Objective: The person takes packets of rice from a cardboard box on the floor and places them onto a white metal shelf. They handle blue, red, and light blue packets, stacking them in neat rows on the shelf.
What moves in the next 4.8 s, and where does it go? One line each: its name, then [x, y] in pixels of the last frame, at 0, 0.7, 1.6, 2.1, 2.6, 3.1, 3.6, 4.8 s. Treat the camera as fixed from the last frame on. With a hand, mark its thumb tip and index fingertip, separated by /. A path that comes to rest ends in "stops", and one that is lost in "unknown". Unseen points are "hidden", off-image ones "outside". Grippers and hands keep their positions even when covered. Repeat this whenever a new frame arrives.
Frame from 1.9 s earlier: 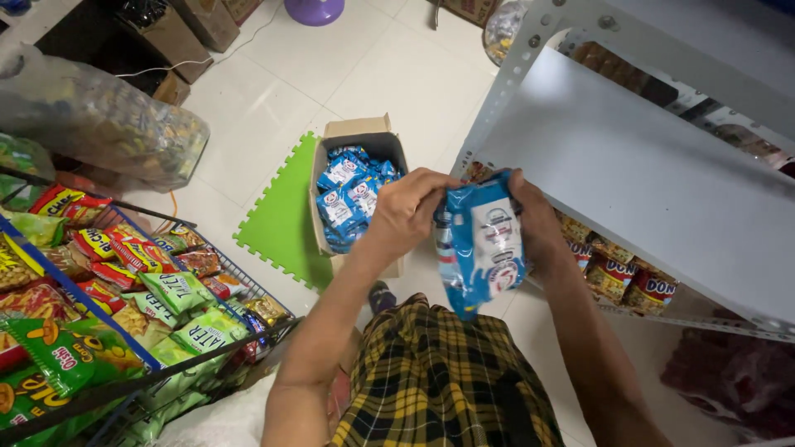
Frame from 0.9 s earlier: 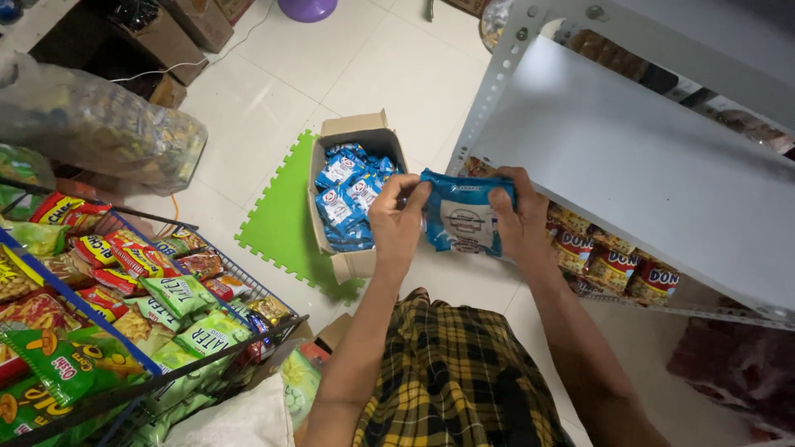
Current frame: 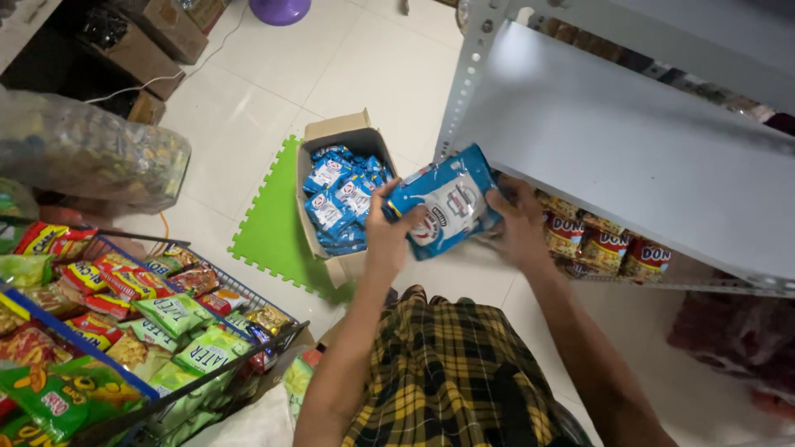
blue Bear Brand packet: [445, 204] [483, 220] outside outside outside outside outside outside
left hand: [426, 211]/[401, 183] [463, 170]/[465, 129] outside outside outside outside outside outside
right hand: [496, 189]/[504, 177] [504, 226]/[503, 195] outside outside outside outside outside outside

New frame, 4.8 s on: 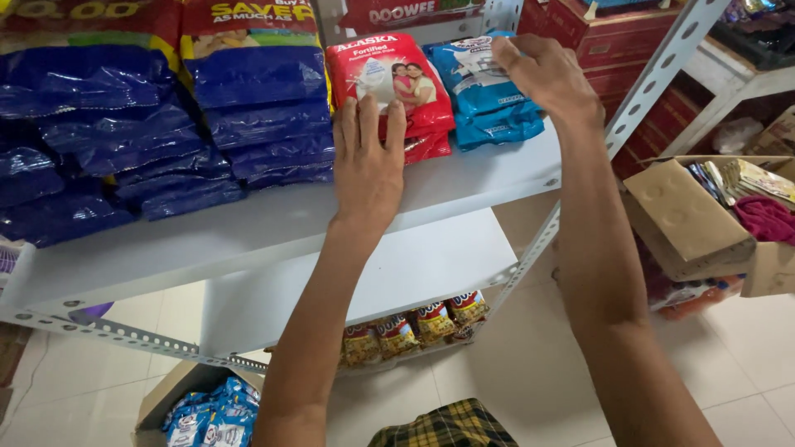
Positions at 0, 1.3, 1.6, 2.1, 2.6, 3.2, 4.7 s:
blue Bear Brand packet: [186, 430] [186, 430] [186, 430] [186, 430] [186, 430] outside outside
left hand: [392, 140]/[393, 104] [298, 422]/[285, 396] outside outside outside outside outside
right hand: [497, 44]/[510, 56] [265, 366]/[271, 355] outside outside outside outside/[204, 440] outside

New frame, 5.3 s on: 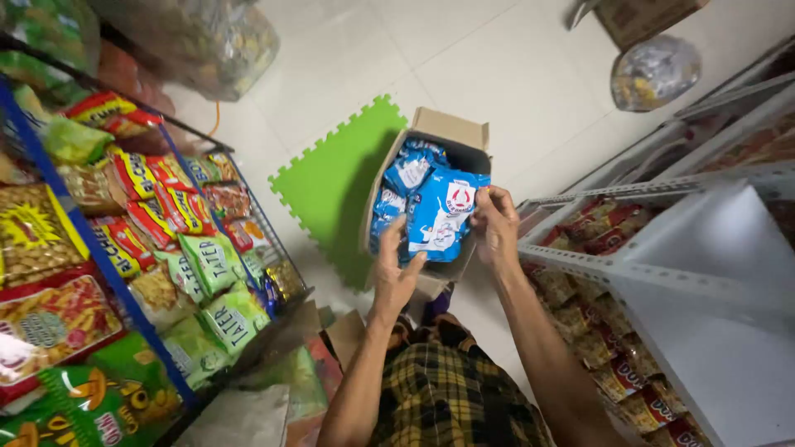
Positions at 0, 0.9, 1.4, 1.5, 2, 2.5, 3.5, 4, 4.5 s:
blue Bear Brand packet: [445, 215] [513, 267] [601, 335] [627, 355] [668, 387] [682, 394] outside outside outside
left hand: [424, 252]/[406, 224] [471, 243]/[480, 217] [565, 285]/[576, 275] [592, 302]/[601, 295] [621, 305]/[636, 297] [619, 292]/[645, 293] [717, 392]/[722, 393] [751, 405]/[752, 406] outside
right hand: [481, 194]/[482, 189] [569, 248]/[567, 247] [659, 314]/[653, 313] [684, 334]/[676, 334] [759, 409]/[729, 391] outside/[727, 422] outside outside outside

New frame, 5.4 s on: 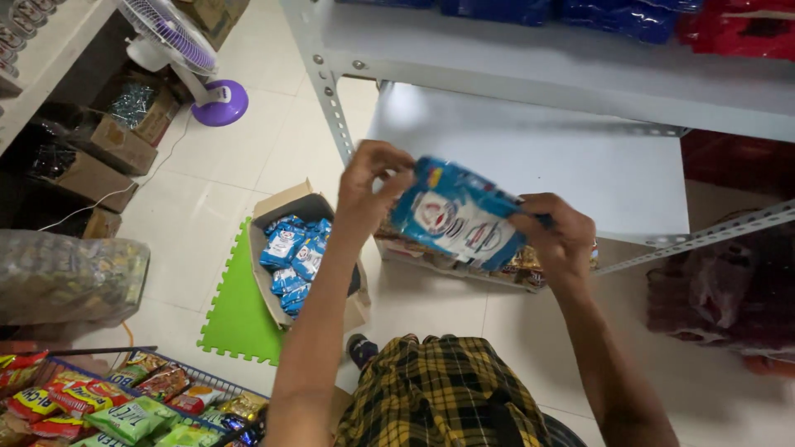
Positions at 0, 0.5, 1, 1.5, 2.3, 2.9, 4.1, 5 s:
blue Bear Brand packet: [458, 216] [506, 204] [556, 220] [594, 214] [665, 204] [753, 185] outside outside
left hand: [413, 182]/[404, 165] [500, 209]/[474, 173] [546, 236]/[524, 191] [576, 225]/[555, 191] [611, 232]/[604, 200] [661, 211]/[651, 197] outside outside
right hand: [514, 221]/[520, 213] [553, 225]/[558, 212] [576, 231]/[593, 201] [607, 226]/[636, 194] [674, 221]/[723, 191] [755, 210]/outside outside outside

